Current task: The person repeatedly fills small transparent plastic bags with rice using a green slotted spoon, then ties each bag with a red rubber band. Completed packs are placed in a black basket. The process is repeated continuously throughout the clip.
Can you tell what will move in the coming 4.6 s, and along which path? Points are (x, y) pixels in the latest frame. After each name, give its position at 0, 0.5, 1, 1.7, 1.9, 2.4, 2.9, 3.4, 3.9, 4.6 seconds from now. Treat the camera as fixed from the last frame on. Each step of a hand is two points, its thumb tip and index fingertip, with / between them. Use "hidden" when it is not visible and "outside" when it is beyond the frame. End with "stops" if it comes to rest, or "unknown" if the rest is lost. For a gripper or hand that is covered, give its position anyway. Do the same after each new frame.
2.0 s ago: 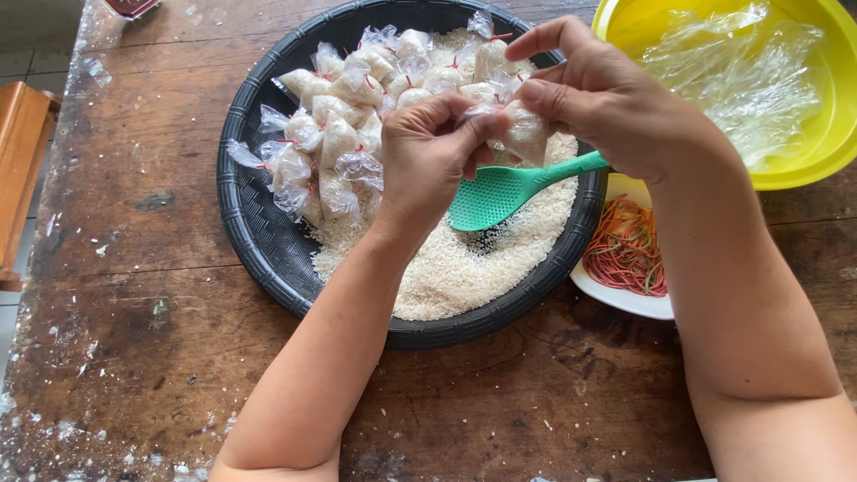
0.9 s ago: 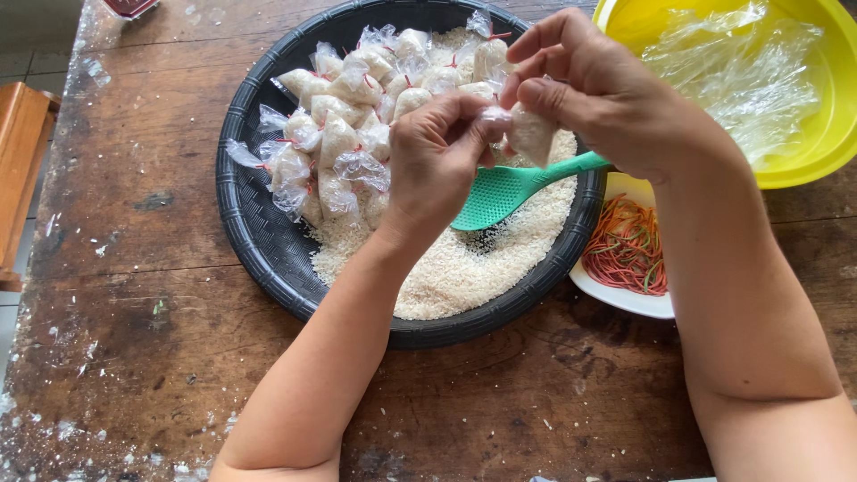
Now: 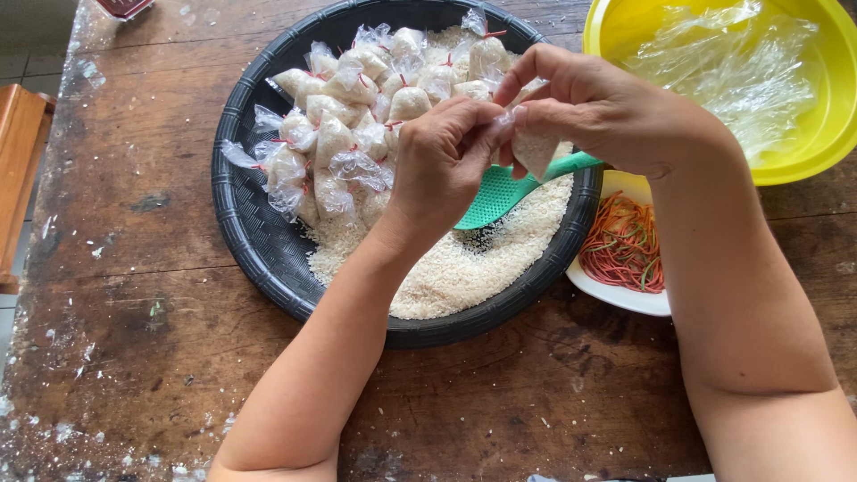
small plastic bag of rice: (532, 147) (511, 138) (566, 113) (564, 120) (587, 102) (526, 130) (515, 151) (518, 139) (501, 125) (523, 125)
thin rubber band: hidden hidden hidden hidden (618, 203) (503, 110) (505, 105) (506, 100) (507, 95) (535, 85)
left hand: (505, 126)/(512, 126) (487, 108)/(491, 99) (527, 144)/(535, 148) (605, 253)/(600, 257) (596, 209)/(593, 213) (499, 111)/(497, 94) (503, 125)/(503, 113) (503, 119)/(507, 116) (487, 112)/(486, 119) (493, 100)/(500, 98)
right hand: (514, 115)/(503, 106) (501, 134)/(495, 120) (546, 85)/(553, 82) (542, 89)/(554, 87) (571, 66)/(584, 67) (520, 106)/(524, 107) (511, 111)/(522, 106) (503, 112)/(503, 104) (522, 93)/(531, 97) (546, 77)/(545, 74)

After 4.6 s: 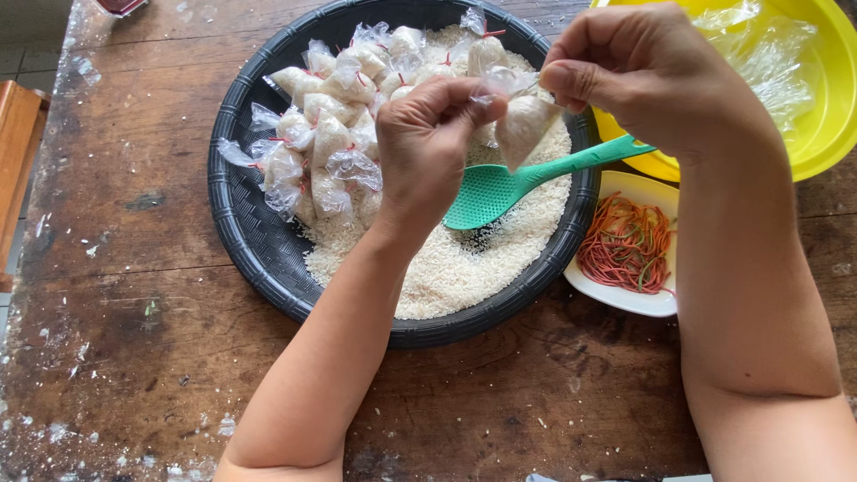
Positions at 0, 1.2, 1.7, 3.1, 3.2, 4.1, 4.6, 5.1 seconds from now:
small plastic bag of rice: (521, 126) (513, 132) (514, 141) (510, 162) (514, 151) (483, 136) (486, 143) (489, 144)
thin rubber band: (533, 86) (520, 98) (507, 98) hidden hidden (480, 84) (492, 92) (497, 102)
left hand: (490, 100)/(498, 98) (498, 103)/(496, 84) (502, 105)/(500, 91) (516, 128)/(517, 119) (505, 112)/(510, 107) (477, 95)/(478, 83) (487, 100)/(489, 86) (480, 94)/(487, 87)
right hand: (544, 78)/(543, 75) (534, 98)/(541, 83) (515, 106)/(512, 86) (515, 103)/(526, 62) (522, 101)/(527, 68) (493, 127)/(495, 113) (498, 114)/(512, 106) (503, 111)/(518, 105)

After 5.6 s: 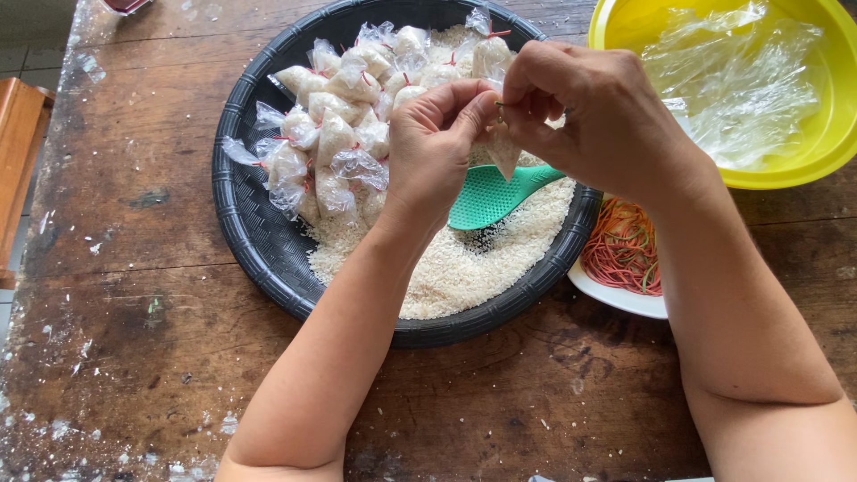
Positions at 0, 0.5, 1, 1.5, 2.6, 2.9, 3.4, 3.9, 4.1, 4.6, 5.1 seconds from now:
small plastic bag of rice: (502, 147) (485, 129) (495, 87) (439, 61) stops
small clear plastic bag: hidden hidden hidden (666, 64) (521, 117) (507, 91) (467, 81) (444, 64) (448, 69) (467, 114) (490, 156)
green slotted spoon: (513, 186) (513, 186) (513, 186) (513, 186) hidden hidden (513, 185) (493, 177) (481, 171) (594, 141) (629, 107)
left hand: (493, 98)/(502, 90) (469, 87)/(480, 86) (434, 68)/(427, 59) (460, 91)/(451, 65) (539, 139)/(516, 142) (506, 111)/(504, 117) (461, 78)/(462, 96) (437, 66)/(438, 80) (444, 73)/(445, 91) (455, 110)/(452, 122) (493, 128)/(491, 139)
right hand: (498, 116)/(516, 97) (509, 136)/(517, 125) (499, 105)/(518, 72) (660, 72)/(662, 41) (518, 106)/(525, 63) (511, 118)/(511, 68) (538, 209)/(534, 161) (510, 194)/(527, 179) (493, 186)/(508, 168) (642, 162)/(642, 133) (662, 129)/(663, 99)

